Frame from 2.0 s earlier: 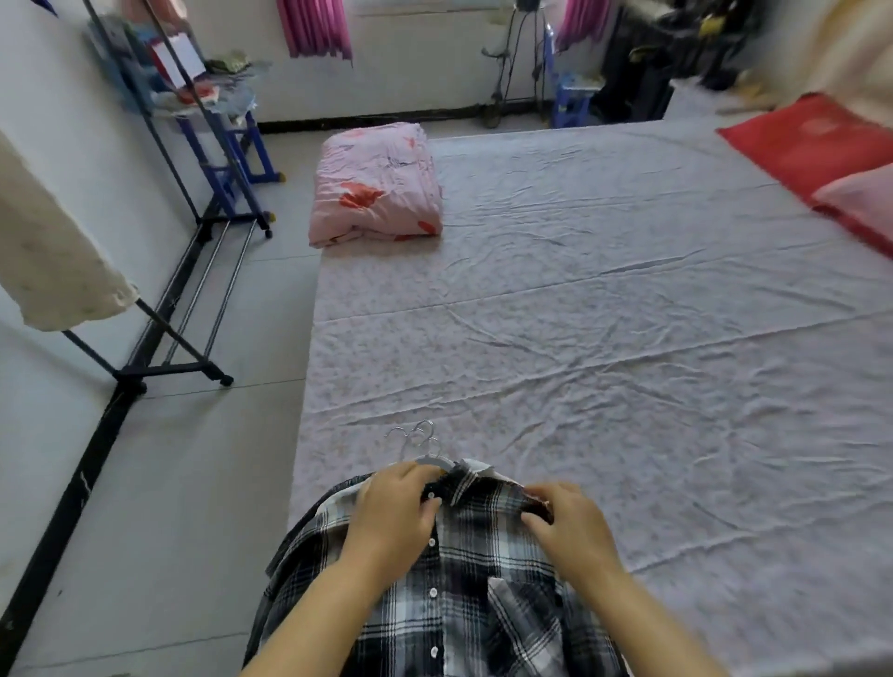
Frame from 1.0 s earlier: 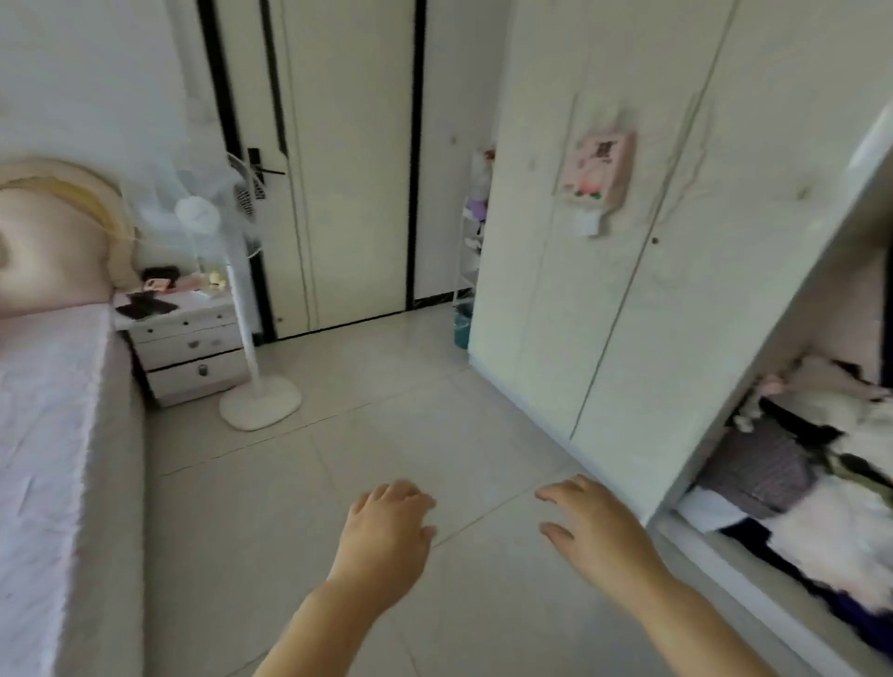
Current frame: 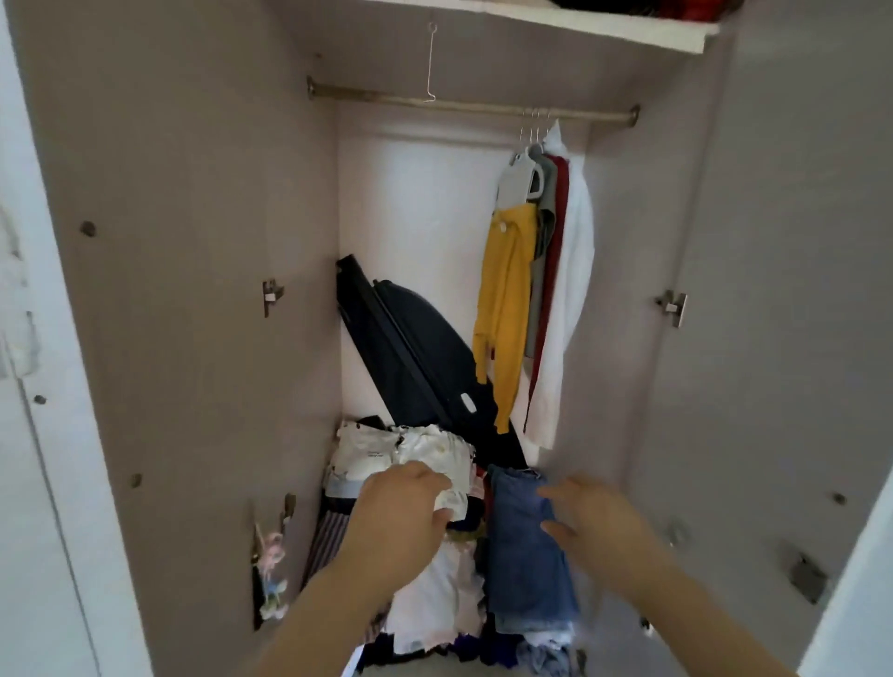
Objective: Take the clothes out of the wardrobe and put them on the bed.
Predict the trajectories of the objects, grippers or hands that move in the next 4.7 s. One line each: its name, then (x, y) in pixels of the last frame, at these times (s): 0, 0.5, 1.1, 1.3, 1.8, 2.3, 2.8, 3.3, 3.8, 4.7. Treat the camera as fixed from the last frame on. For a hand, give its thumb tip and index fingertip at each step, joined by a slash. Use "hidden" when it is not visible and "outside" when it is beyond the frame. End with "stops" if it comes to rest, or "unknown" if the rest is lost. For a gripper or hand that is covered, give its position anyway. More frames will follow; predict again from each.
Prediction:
yellow cardigan with white top on hanger: (508, 293) (508, 293) (508, 293) (508, 293) (533, 257) (505, 235) (444, 268) (368, 383) (306, 542) hidden
left hand: (455, 493)/(461, 462) (465, 321)/(465, 306) (467, 219)/(470, 207) (468, 206)/(471, 193) (469, 196)/(472, 185) (467, 169)/(463, 146) (421, 203)/(407, 186) (353, 318)/(331, 305) (304, 492)/(270, 482) unknown
right hand: (542, 518)/(532, 499) (515, 338)/(509, 335) (488, 203)/(483, 190) (497, 181)/(489, 165) (525, 159)/(531, 144) (511, 144)/(512, 132) (444, 179)/(442, 168) (373, 282)/(367, 271) (305, 395)/(278, 387) unknown

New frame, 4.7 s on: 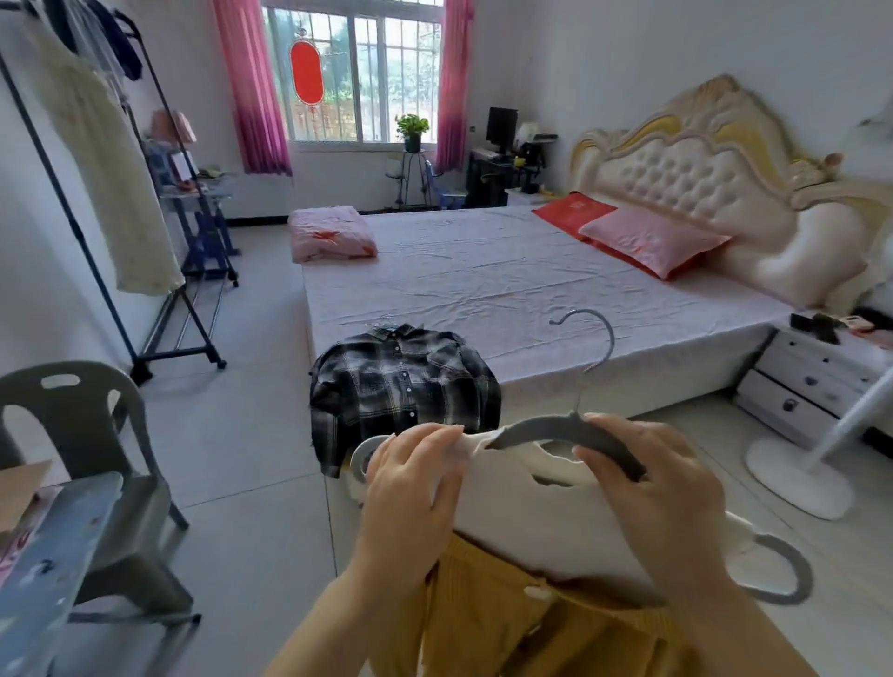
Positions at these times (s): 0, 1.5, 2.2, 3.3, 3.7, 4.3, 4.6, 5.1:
yellow cardigan with white top on hanger: (537, 600) (414, 332) (407, 332) hidden hidden hidden hidden hidden
left hand: (460, 459)/(461, 430) (375, 264)/(370, 263) (384, 260)/(382, 257) (539, 356)/(562, 362) outside unknown
right hand: (577, 458)/(593, 420) (403, 263)/(404, 253) (415, 277)/(414, 274) (546, 413)/(576, 422) outside unknown

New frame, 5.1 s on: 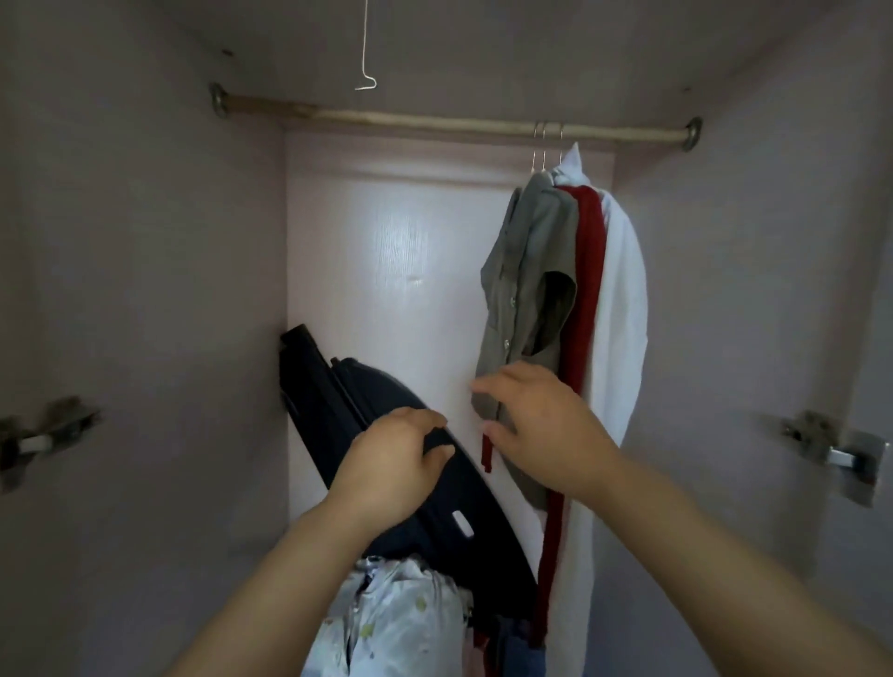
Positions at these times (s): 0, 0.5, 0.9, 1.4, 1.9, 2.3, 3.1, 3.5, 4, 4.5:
olive green button shirt on hanger: (527, 307) (527, 307) (538, 314) (530, 304) (482, 292) (411, 365) outside hidden hidden hidden
left hand: (452, 438)/(448, 404) (465, 285)/(460, 258) (466, 282)/(465, 259) (470, 272)/(469, 250) (428, 227)/(410, 198) (336, 299)/(296, 267) outside unknown
right hand: (476, 415)/(464, 373) (477, 246)/(467, 224) (520, 203)/(520, 183) (543, 187)/(554, 173) (494, 149)/(501, 136) (397, 252)/(394, 241) outside unknown

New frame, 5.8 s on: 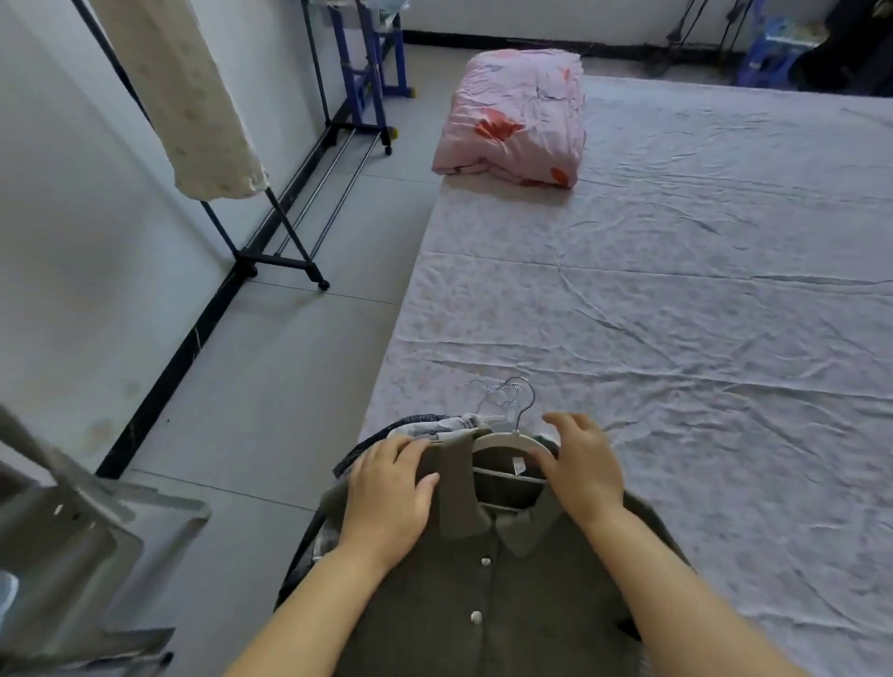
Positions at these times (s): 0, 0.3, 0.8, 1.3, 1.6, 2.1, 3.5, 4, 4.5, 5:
olive green button shirt on hanger: (486, 579) (483, 575) (512, 570) stops
left hand: (433, 468)/(426, 435) (443, 458)/(439, 433) (519, 480)/(531, 447) outside unknown
right hand: (534, 438)/(544, 410) (546, 469)/(555, 441) (613, 563)/(639, 534) unknown

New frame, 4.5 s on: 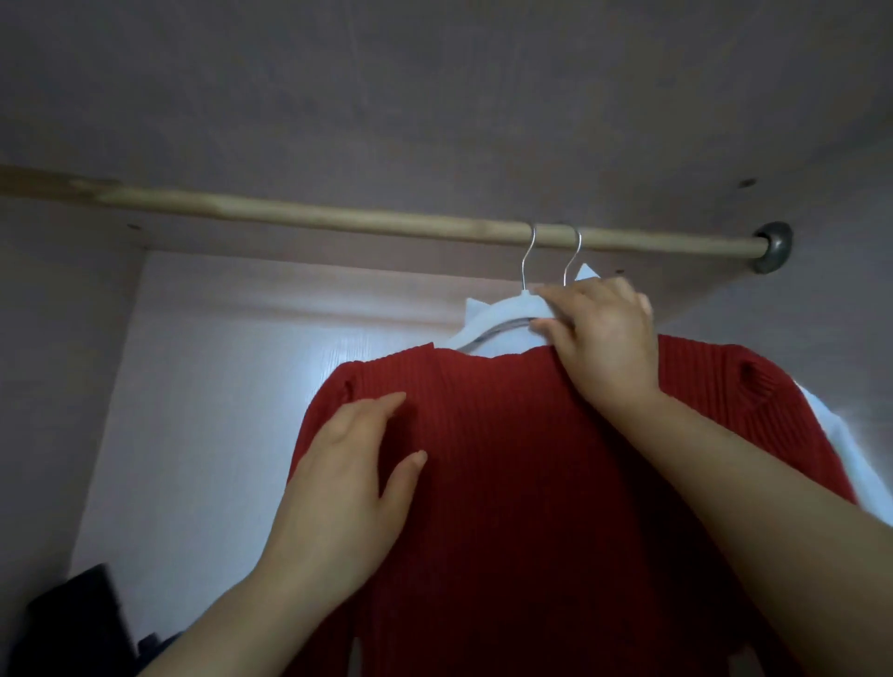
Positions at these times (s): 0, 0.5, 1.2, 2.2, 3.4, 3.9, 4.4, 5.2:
red ribbed sweater on hanger: (530, 510) (335, 576) hidden hidden hidden hidden hidden hidden
left hand: (424, 442)/(409, 379) (190, 436)/(153, 355) unknown
right hand: (540, 320)/(541, 297) (356, 338)/(357, 300) unknown

